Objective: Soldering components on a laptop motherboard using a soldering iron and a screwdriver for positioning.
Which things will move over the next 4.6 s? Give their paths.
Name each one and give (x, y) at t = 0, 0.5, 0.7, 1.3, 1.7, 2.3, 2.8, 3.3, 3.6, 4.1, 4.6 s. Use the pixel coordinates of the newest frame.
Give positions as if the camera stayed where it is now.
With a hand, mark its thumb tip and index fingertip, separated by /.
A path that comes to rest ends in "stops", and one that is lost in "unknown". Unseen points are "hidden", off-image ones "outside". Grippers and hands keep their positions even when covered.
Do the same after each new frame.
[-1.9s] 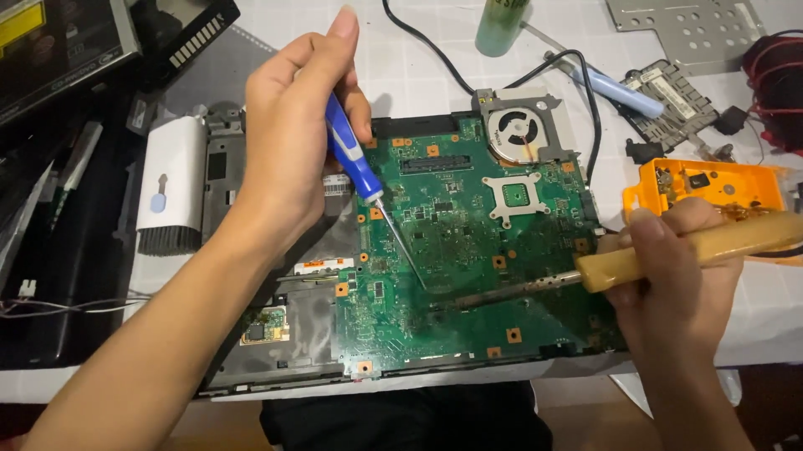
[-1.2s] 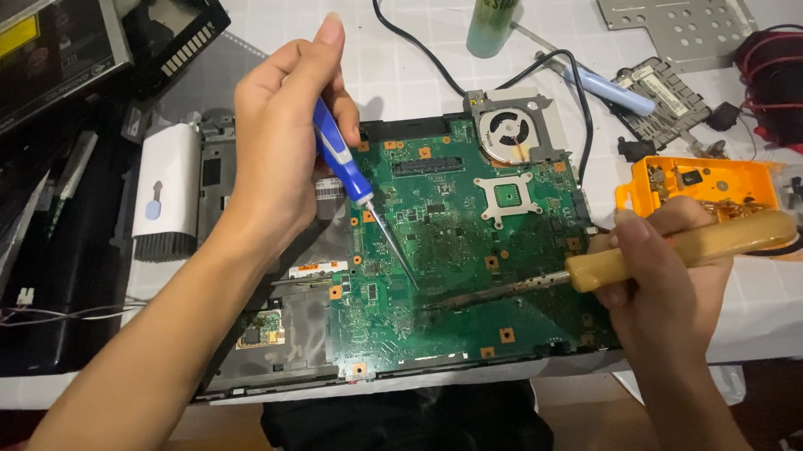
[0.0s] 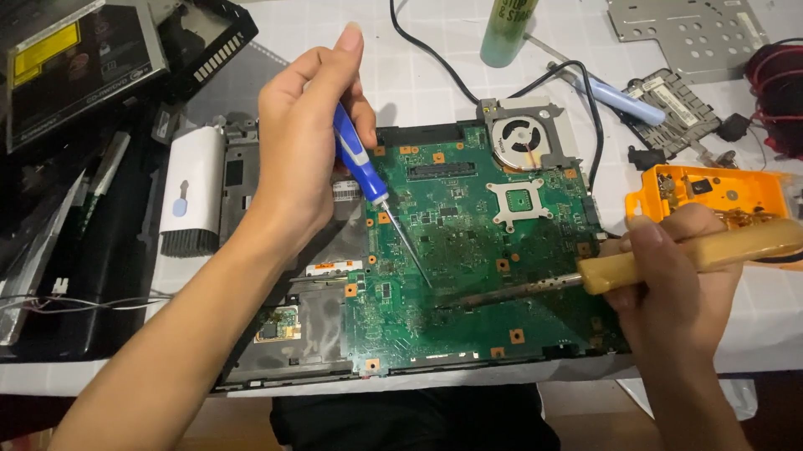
right hand: (639, 221)/(664, 258) (637, 221)/(668, 260) (640, 222)/(664, 259) (641, 223)/(668, 263) (636, 220)/(664, 260) (646, 229)/(672, 259) (639, 237)/(669, 265) (636, 241)/(665, 265) (640, 240)/(671, 262) (638, 240)/(665, 265) (647, 234)/(673, 257)

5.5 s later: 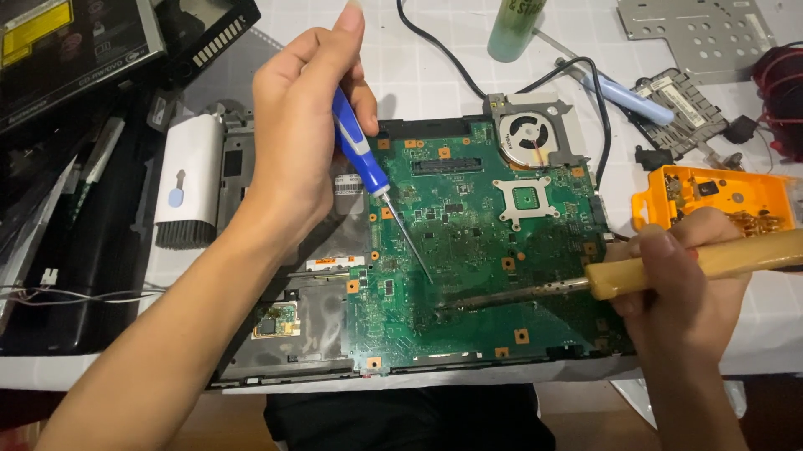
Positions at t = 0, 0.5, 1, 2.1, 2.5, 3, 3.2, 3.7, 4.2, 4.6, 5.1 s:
left hand: (358, 15)/(352, 83) (355, 14)/(351, 80) (352, 13)/(351, 79) (354, 13)/(350, 81) (354, 13)/(350, 81) (353, 10)/(349, 77) (351, 12)/(350, 77) (350, 7)/(347, 74) (362, 12)/(354, 80) (370, 16)/(359, 83) (382, 23)/(369, 91)
right hand: (651, 234)/(677, 264) (652, 234)/(676, 262) (656, 240)/(678, 260) (655, 237)/(678, 262) (651, 236)/(674, 265) (652, 236)/(674, 260) (654, 231)/(677, 261) (656, 229)/(675, 257) (651, 230)/(678, 256) (652, 240)/(680, 262) (651, 239)/(693, 269)

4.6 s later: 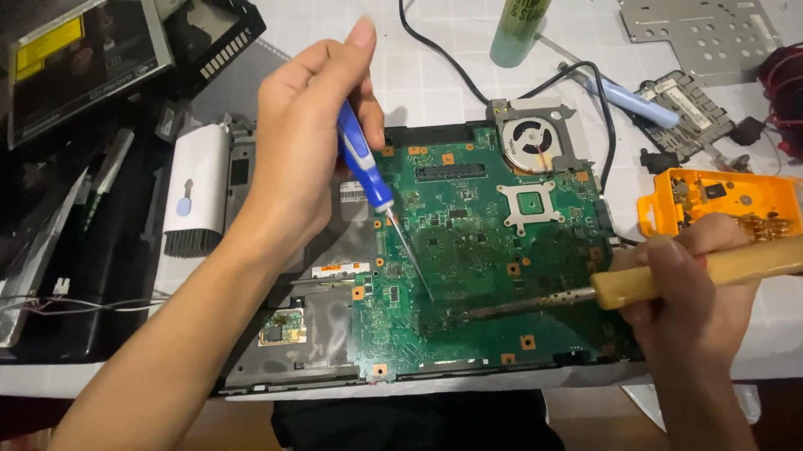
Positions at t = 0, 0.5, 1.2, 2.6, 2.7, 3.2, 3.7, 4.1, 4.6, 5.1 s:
blue-handled screwdriver: (376, 192) (385, 194) (382, 191) (382, 192) (383, 192) (383, 191) (383, 192) (383, 191) (346, 162) (320, 134)
wooden-handled soldering iron: (624, 286) (624, 289) (621, 285) (618, 279) (619, 278) (625, 279) (623, 284) (624, 284) (723, 114) (659, 87)
left hand: (370, 29)/(361, 95) (382, 36)/(370, 102) (373, 31)/(364, 95) (373, 32)/(363, 98) (375, 32)/(365, 98) (376, 30)/(366, 97) (373, 32)/(362, 99) (374, 30)/(363, 97) (292, 4)/(306, 66) outside/(260, 49)
right hand: (655, 246)/(685, 268) (654, 245)/(697, 275) (655, 243)/(686, 270) (655, 235)/(677, 260) (654, 235)/(677, 259) (663, 233)/(683, 261) (657, 241)/(680, 264) (657, 241)/(682, 265) outside/(785, 73) (686, 16)/(702, 81)

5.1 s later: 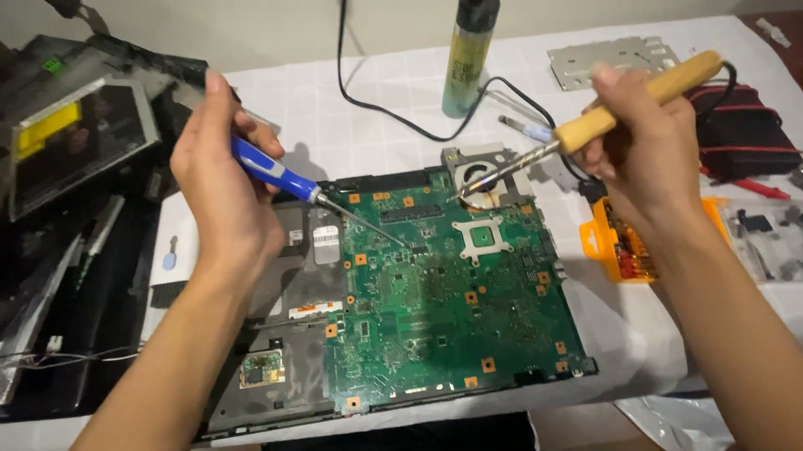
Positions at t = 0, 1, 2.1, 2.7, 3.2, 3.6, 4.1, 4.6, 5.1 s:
blue-handled screwdriver: (297, 187) (277, 183) (288, 179) stops
wooden-handled soldering iron: (582, 130) (532, 168) (517, 173) stops
left hand: (214, 76)/(243, 121) (155, 64)/(185, 113) (187, 71)/(218, 120) (195, 71)/(227, 117) stops
right hand: (593, 75)/(614, 124) (539, 129)/(560, 156) (526, 130)/(551, 161) (527, 131)/(552, 162) (527, 131)/(553, 160) (528, 131)/(555, 162) (531, 130)/(560, 161) (528, 129)/(559, 161) (524, 128)/(552, 161)

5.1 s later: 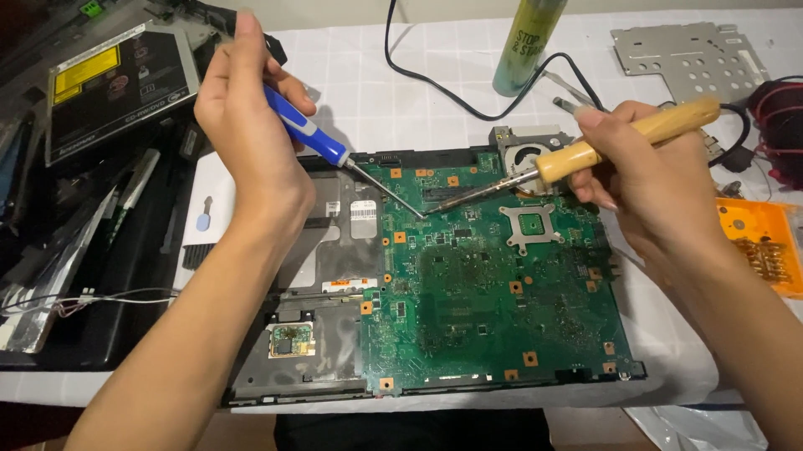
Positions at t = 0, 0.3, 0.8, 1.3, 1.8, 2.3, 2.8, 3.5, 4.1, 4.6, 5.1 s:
left hand: (244, 21)/(270, 78) (246, 20)/(271, 79) (247, 22)/(272, 79) (248, 23)/(272, 80) (249, 26)/(277, 86) (231, 29)/(261, 84) (226, 25)/(261, 84) (232, 25)/(268, 83) (235, 27)/(268, 84) stops

